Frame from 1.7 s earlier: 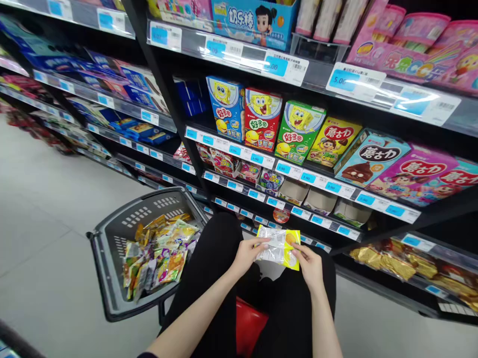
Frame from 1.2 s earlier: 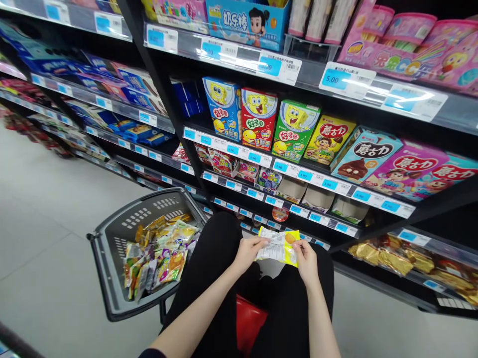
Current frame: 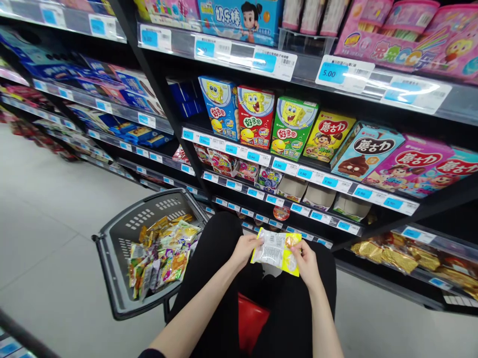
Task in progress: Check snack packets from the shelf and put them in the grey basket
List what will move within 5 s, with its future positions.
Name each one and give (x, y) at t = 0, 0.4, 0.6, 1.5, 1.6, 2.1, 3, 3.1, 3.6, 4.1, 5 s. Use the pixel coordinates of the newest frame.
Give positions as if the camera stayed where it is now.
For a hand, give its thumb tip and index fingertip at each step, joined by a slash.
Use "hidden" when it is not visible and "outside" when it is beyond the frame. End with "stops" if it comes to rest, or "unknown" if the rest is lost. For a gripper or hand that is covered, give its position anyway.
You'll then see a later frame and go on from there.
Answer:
yellow pineapple gummy packet: (276, 251) (277, 249) (280, 252) (281, 260) (281, 261) (281, 262) (279, 245) (281, 245) (288, 256) stops
left hand: (265, 239)/(261, 245) (263, 239)/(263, 242) (264, 247)/(265, 246) (264, 268)/(270, 265) (264, 267)/(269, 265) (266, 269)/(270, 270) (263, 244)/(260, 230) (266, 253)/(267, 239) (278, 275)/(276, 274) stops
right hand: (291, 247)/(295, 254) (293, 243)/(299, 240) (295, 243)/(302, 233) (302, 248)/(298, 251) (303, 246)/(300, 253) (298, 245)/(304, 258) (295, 244)/(299, 237) (299, 242)/(305, 233) (304, 240)/(307, 239) (304, 239)/(307, 239) (302, 241)/(304, 241)

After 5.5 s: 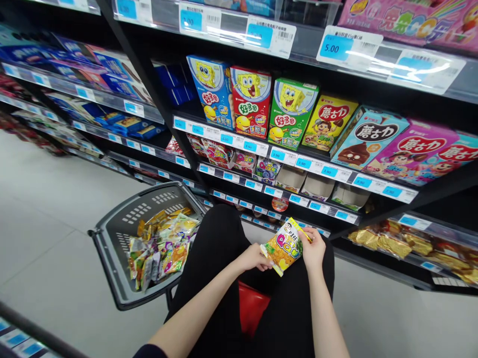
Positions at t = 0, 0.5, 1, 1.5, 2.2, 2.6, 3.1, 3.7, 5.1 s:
yellow pineapple gummy packet: (285, 247) (285, 246) (285, 248) (286, 249) (285, 248) (285, 248) (283, 240) stops
left hand: (275, 265)/(274, 263) (275, 265)/(274, 264) (274, 265)/(276, 262) (274, 265)/(278, 259) (275, 261)/(278, 259) (275, 260)/(278, 258) (275, 248)/(272, 256) (274, 248)/(272, 255) (265, 239)/(267, 235)

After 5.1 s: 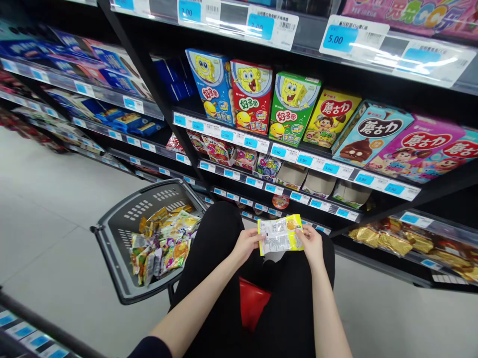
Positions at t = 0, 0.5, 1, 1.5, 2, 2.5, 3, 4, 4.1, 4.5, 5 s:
left hand: (266, 235)/(268, 231) (267, 236)/(269, 233) (268, 236)/(269, 233) (268, 235)/(269, 234) (268, 235)/(268, 234) (261, 236)/(266, 231) (265, 233)/(257, 227) (270, 240)/(268, 238) stops

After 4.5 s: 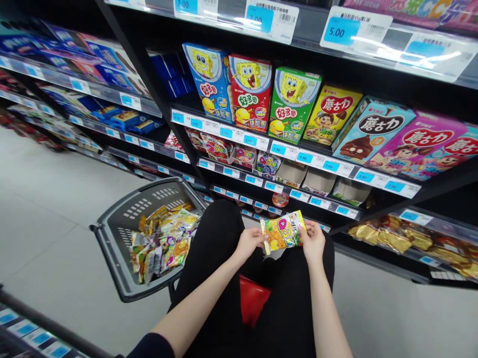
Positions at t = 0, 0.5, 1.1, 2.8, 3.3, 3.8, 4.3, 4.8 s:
yellow pineapple gummy packet: (283, 232) (283, 232) (284, 232) (164, 264) (160, 259) (161, 263) stops
yellow pineapple gummy packet: hidden hidden hidden hidden hidden (295, 169) (268, 234) (271, 236)
left hand: (270, 237)/(266, 237) (269, 237)/(266, 236) (270, 236)/(267, 235) (153, 270)/(142, 275) (172, 247)/(164, 238) (258, 226)/(263, 223) (257, 231)/(257, 211) (263, 237)/(263, 223)
right hand: (300, 226)/(304, 224) (299, 226)/(303, 224) (299, 226)/(303, 224) (304, 178)/(304, 176) unknown

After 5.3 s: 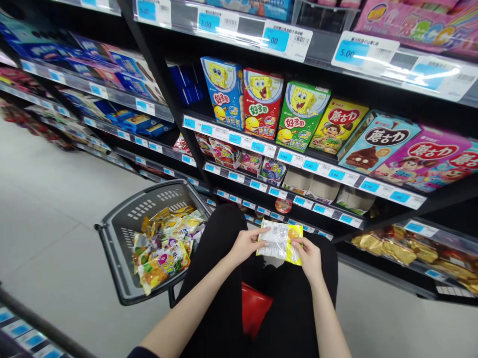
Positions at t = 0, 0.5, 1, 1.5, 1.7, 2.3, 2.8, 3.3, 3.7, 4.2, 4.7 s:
left hand: (268, 243)/(269, 231) (268, 240)/(271, 236) (265, 232)/(263, 238) (264, 235)/(264, 227) (264, 233)/(260, 216) (264, 235)/(259, 243) (263, 236)/(267, 233) (263, 233)/(261, 220) (264, 234)/(260, 231) (265, 235)/(261, 234) (270, 252)/(269, 250)
right hand: (292, 243)/(291, 243) (292, 241)/(291, 245) (290, 239)/(289, 245) (292, 242)/(298, 233) (292, 241)/(299, 231) (294, 240)/(296, 244) (299, 240)/(298, 237) (299, 240)/(301, 230) (296, 237)/(298, 233) (295, 238)/(298, 236) (301, 234)/(303, 234)

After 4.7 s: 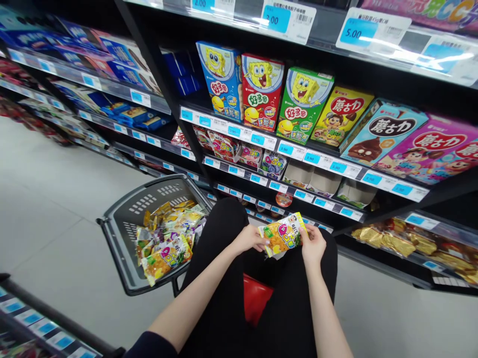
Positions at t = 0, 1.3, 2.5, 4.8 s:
yellow pineapple gummy packet: (283, 235) (283, 245) (284, 240) hidden
left hand: (271, 244)/(270, 243) (270, 267)/(273, 261) (274, 254)/(274, 253) unknown
right hand: (301, 227)/(303, 226) (296, 231)/(298, 228) (296, 229)/(298, 224) (292, 229)/(289, 230)

